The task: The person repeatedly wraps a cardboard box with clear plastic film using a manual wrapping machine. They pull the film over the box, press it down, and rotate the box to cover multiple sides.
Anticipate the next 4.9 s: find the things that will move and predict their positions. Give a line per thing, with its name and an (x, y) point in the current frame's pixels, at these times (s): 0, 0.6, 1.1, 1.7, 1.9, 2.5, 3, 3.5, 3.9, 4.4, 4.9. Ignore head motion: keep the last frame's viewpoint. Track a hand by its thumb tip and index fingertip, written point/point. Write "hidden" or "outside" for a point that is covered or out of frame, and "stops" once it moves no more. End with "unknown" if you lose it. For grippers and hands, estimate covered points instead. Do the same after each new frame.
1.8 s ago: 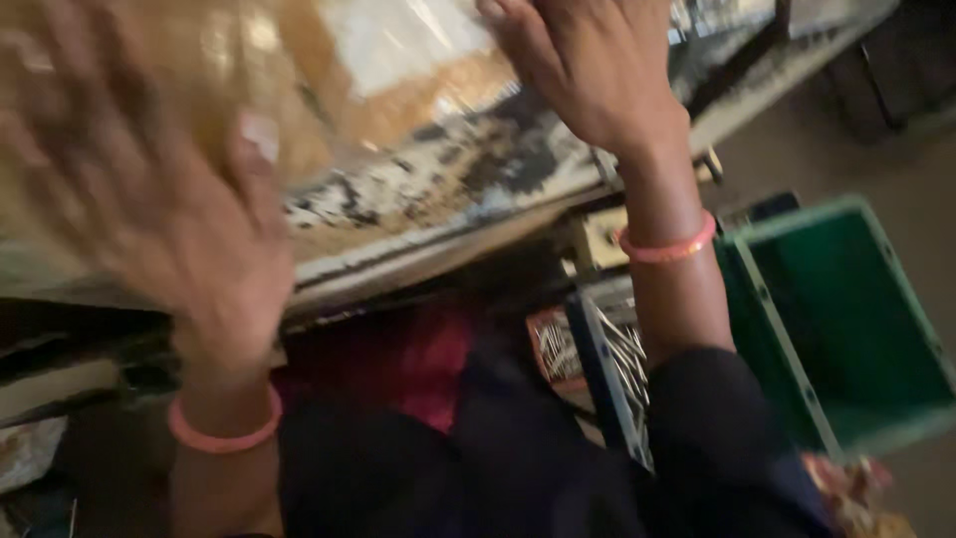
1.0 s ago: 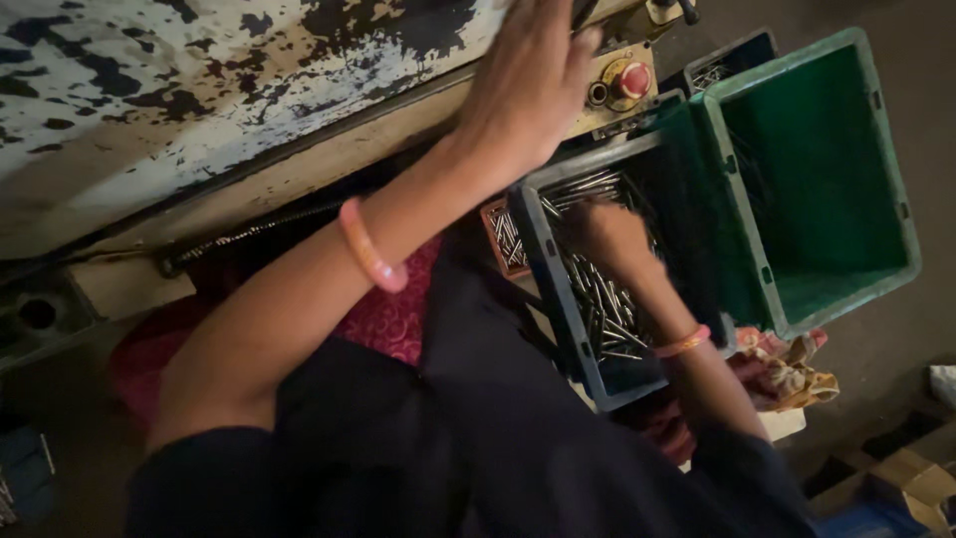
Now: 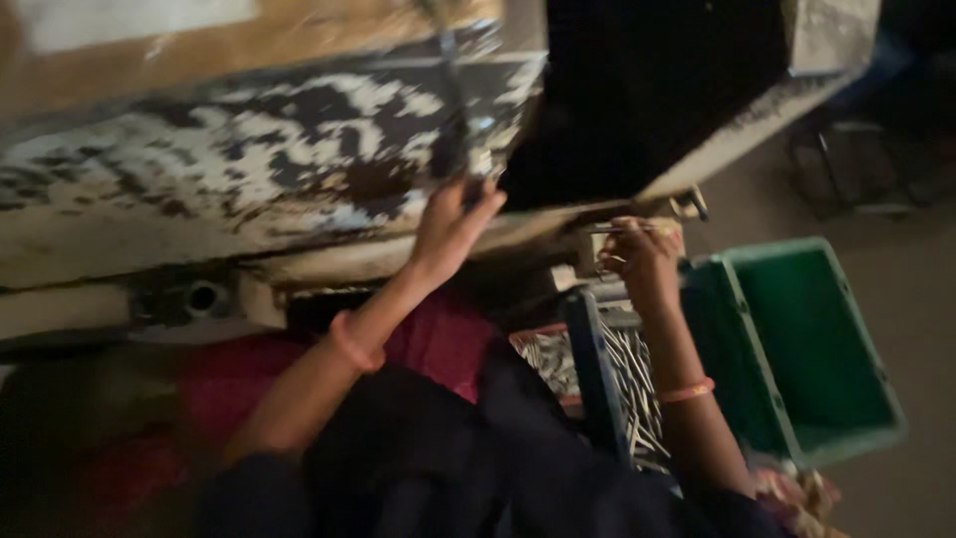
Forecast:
sliding machine cover topped with plastic-wrapped cardboard: (224, 75) outside outside outside outside outside outside outside outside outside outside
thin steel rod: (627, 229) (436, 15) outside outside outside hidden hidden hidden hidden hidden hidden
left hand: (497, 193)/(486, 206) (350, 213)/(354, 226) (362, 215)/(364, 215) (353, 219)/(360, 231) (357, 219)/(361, 223) (211, 287)/(187, 282) (207, 295)/(181, 306) (197, 324)/(197, 324) (189, 316)/(205, 334) (197, 316)/(183, 329) (330, 259)/(323, 239)
right hand: (633, 222)/(619, 222) (422, 4)/(415, 2) outside outside outside outside outside outside outside outside (410, 53)/(397, 42)

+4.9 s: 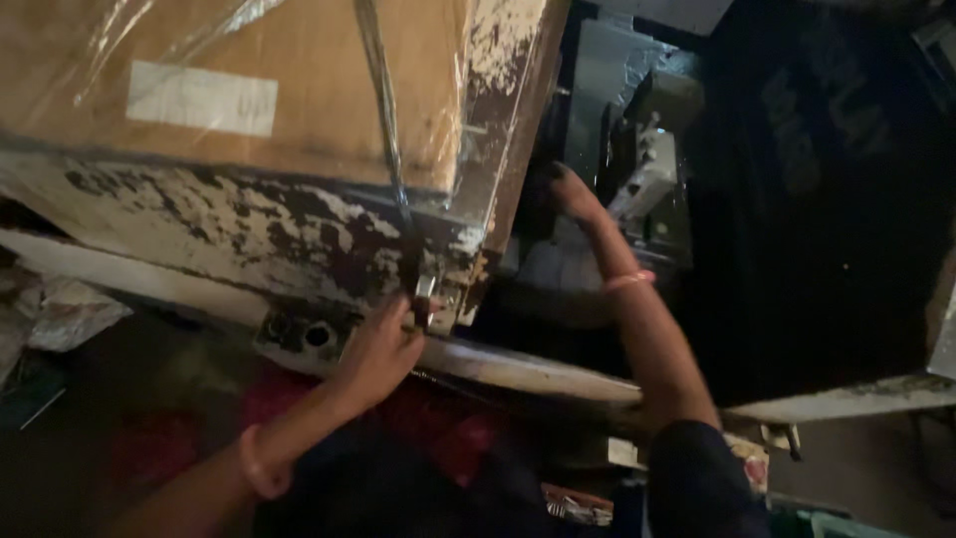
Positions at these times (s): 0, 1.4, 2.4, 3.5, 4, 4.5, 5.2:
sliding machine cover topped with plastic-wrapped cardboard: (187, 97) (555, 252) (623, 164) stops
left hand: (414, 337)/(415, 316) (711, 397)/(727, 330) (550, 172)/(548, 127) (570, 202)/(546, 130) stops
right hand: (544, 180)/(536, 168) (705, 433)/(709, 421) (805, 226)/(833, 186) (780, 211)/(834, 166) stops

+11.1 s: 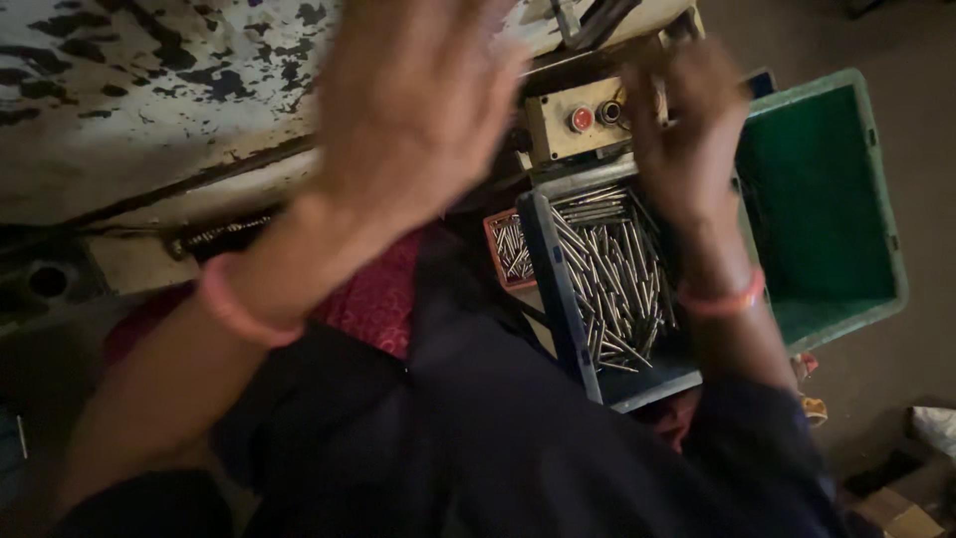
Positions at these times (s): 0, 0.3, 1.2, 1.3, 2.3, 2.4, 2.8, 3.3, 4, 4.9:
sliding machine cover topped with plastic-wrapped cardboard: (224, 75) (224, 75) outside outside outside outside outside outside outside outside
thin steel rod: hidden hidden (600, 165) (594, 150) outside outside outside outside outside hidden
left hand: (502, 58)/outside (667, 24)/outside (419, 43)/(410, 67) (351, 67)/(354, 89) (111, 167)/(149, 182) (122, 172)/(158, 184) (154, 178)/(182, 187) (168, 186)/(187, 186) (152, 176)/(172, 170) (76, 247)/(76, 259)
right hand: (633, 84)/(632, 88) (564, 222)/(581, 220) (591, 175)/(584, 166) (585, 161)/(575, 152) outside outside outside outside outside outside

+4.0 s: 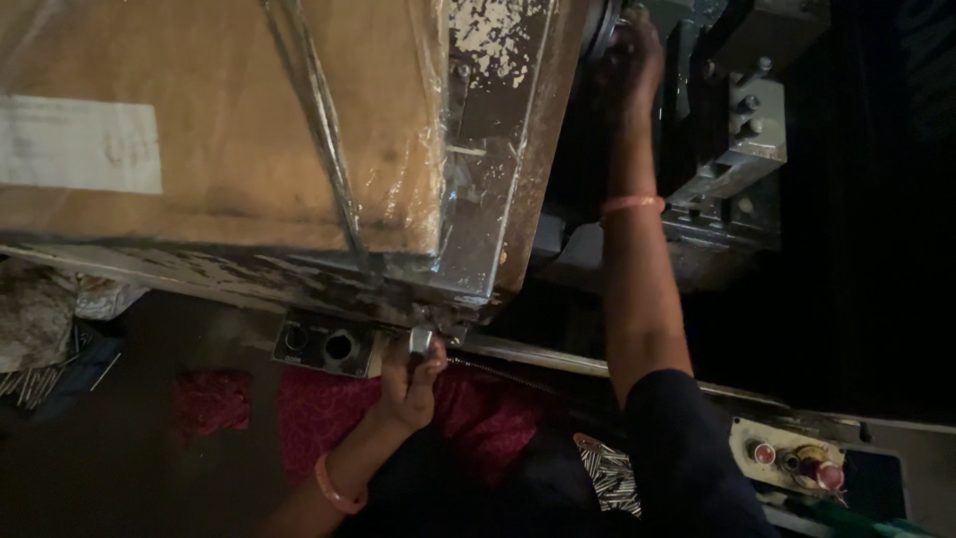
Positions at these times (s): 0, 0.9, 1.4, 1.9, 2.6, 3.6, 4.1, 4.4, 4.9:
sliding machine cover topped with plastic-wrapped cardboard: (164, 120) (176, 166) (176, 166) (176, 166) (181, 129) (496, 282) (610, 256) (586, 229) (663, 222)
left hand: (437, 358)/(443, 352) (314, 336)/(303, 341) (290, 333)/(302, 349) (305, 350)/(289, 351) (405, 365)/(397, 334) (622, 430)/(593, 342) (830, 467)/(843, 378) (806, 467)/(843, 391) (688, 302)/(681, 198)
right hand: (642, 28)/(623, 34) (677, 65)/(641, 42) (645, 26)/(634, 33) (638, 30)/(630, 53) (557, 154)/(575, 141) (754, 457)/(743, 433) (830, 504)/(838, 483) outside (938, 336)/outside

